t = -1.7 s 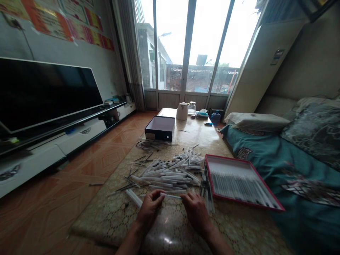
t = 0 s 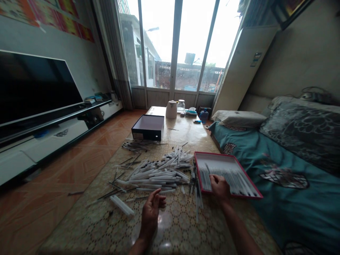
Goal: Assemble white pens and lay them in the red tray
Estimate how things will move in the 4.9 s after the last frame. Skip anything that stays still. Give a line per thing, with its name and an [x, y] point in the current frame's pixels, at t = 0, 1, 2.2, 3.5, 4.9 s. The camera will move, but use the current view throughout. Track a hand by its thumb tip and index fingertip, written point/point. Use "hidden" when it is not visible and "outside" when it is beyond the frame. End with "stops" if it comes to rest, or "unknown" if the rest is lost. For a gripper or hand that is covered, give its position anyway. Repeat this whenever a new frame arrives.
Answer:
bunch of pen refills: hidden hidden [129, 156] [127, 179] hidden
left hand: [159, 196]/[161, 190] [164, 193]/[167, 180] [131, 167]/[136, 161] [120, 171]/[121, 172] [125, 191]/[130, 185]
right hand: [211, 175]/[210, 177] [189, 192]/[188, 180] [178, 192]/[174, 188] [176, 197]/[171, 194] [175, 196]/[170, 194]

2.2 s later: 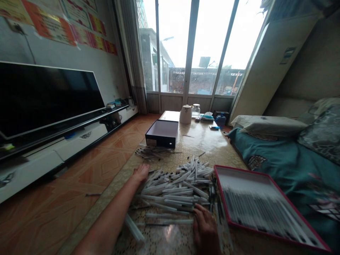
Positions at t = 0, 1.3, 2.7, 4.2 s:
bunch of pen refills: [142, 163] [139, 191] hidden [129, 185]
left hand: [144, 175]/[149, 169] [132, 182]/[134, 182] [137, 205]/[142, 198] [136, 177]/[134, 186]
right hand: [198, 218]/[193, 211] [196, 224]/[189, 218] stops

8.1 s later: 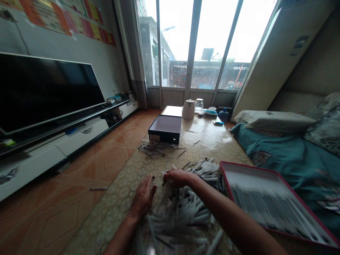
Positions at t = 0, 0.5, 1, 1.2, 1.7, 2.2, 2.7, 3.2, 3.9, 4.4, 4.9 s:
pile of white pen barrels: [186, 202] [186, 209] [187, 195] [187, 188] [189, 194] [188, 191] [190, 189] stops
left hand: [156, 188]/[153, 176] [134, 247]/[137, 208] [179, 232]/[177, 202] [189, 206]/[181, 186] [172, 222]/[169, 198] [178, 222]/[171, 199] [166, 210]/[161, 193] [164, 205]/[157, 188] [154, 202]/[150, 189] [154, 202]/[152, 191] [158, 187]/[164, 182]
right hand: [173, 186]/[164, 184] [202, 220]/[192, 199] [195, 240]/[188, 215] [199, 212]/[192, 197] [193, 247]/[188, 215] [195, 208]/[189, 193] [175, 179]/[172, 180] [171, 181]/[171, 179] [180, 179]/[180, 178] [194, 175]/[191, 177] [178, 175]/[177, 173]

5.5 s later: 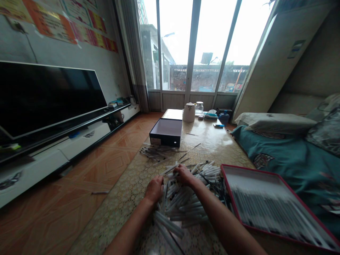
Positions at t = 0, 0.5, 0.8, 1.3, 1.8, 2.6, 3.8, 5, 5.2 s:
white pen barrel: hidden hidden hidden hidden [169, 224] hidden [160, 231] [173, 229] [173, 227]
left hand: [161, 186]/[164, 185] [160, 182]/[162, 182] [183, 190]/[185, 190] [185, 217]/[187, 216] [176, 247]/[183, 231] [177, 247]/[182, 234] [166, 232]/[163, 232] [183, 230]/[181, 230] [183, 229]/[181, 229]
right hand: [179, 177]/[174, 173] [178, 179]/[175, 175] [201, 186]/[199, 184] [225, 203]/[220, 204] [218, 222]/[216, 222] [209, 241]/[206, 236] [189, 239]/[187, 241] [215, 235]/[214, 233] [208, 235]/[208, 233]

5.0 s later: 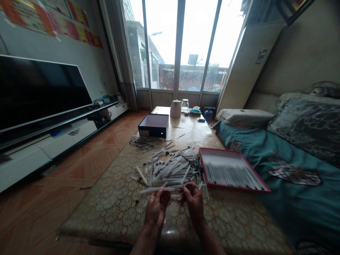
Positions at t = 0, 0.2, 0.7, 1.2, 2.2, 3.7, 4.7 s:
white pen barrel: [156, 190] [156, 189] [155, 190] [155, 189] [146, 187] stops
thin pen refill: [177, 187] [176, 186] [174, 186] [194, 171] hidden hidden hidden
white pen barrel: hidden hidden hidden hidden [166, 173] [166, 188] [165, 187]
white pen barrel: [200, 187] [200, 187] [200, 187] [200, 187] [193, 180] [197, 185] [197, 185]
left hand: [164, 190]/[162, 189] [163, 190]/[162, 189] [165, 191]/[164, 190] [163, 190]/[163, 188] [167, 172]/[167, 172] [169, 188]/[168, 187] [168, 189]/[167, 186]
right hand: [184, 186]/[185, 188] [180, 186]/[181, 188] [179, 187]/[181, 183] [196, 174]/[195, 174] [193, 186]/[192, 187] [182, 189]/[181, 197] [182, 189]/[180, 194]

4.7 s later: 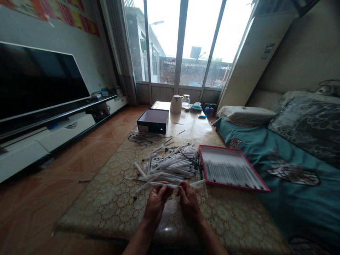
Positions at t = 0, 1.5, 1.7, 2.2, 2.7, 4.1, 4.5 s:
white pen barrel: [164, 185] [165, 187] [166, 188] [169, 180] [171, 182] [169, 188] [169, 188]
left hand: [167, 187]/[166, 184] [167, 188]/[168, 185] [170, 189]/[170, 186] [158, 176]/[159, 173] [148, 163]/[148, 164] [162, 183]/[163, 183] [162, 184]/[163, 184]
right hand: [181, 187]/[179, 192] [181, 187]/[179, 196] [180, 189]/[177, 183] [180, 190]/[175, 186] [179, 190]/[175, 186] [176, 192]/[177, 194] [175, 191]/[178, 196]

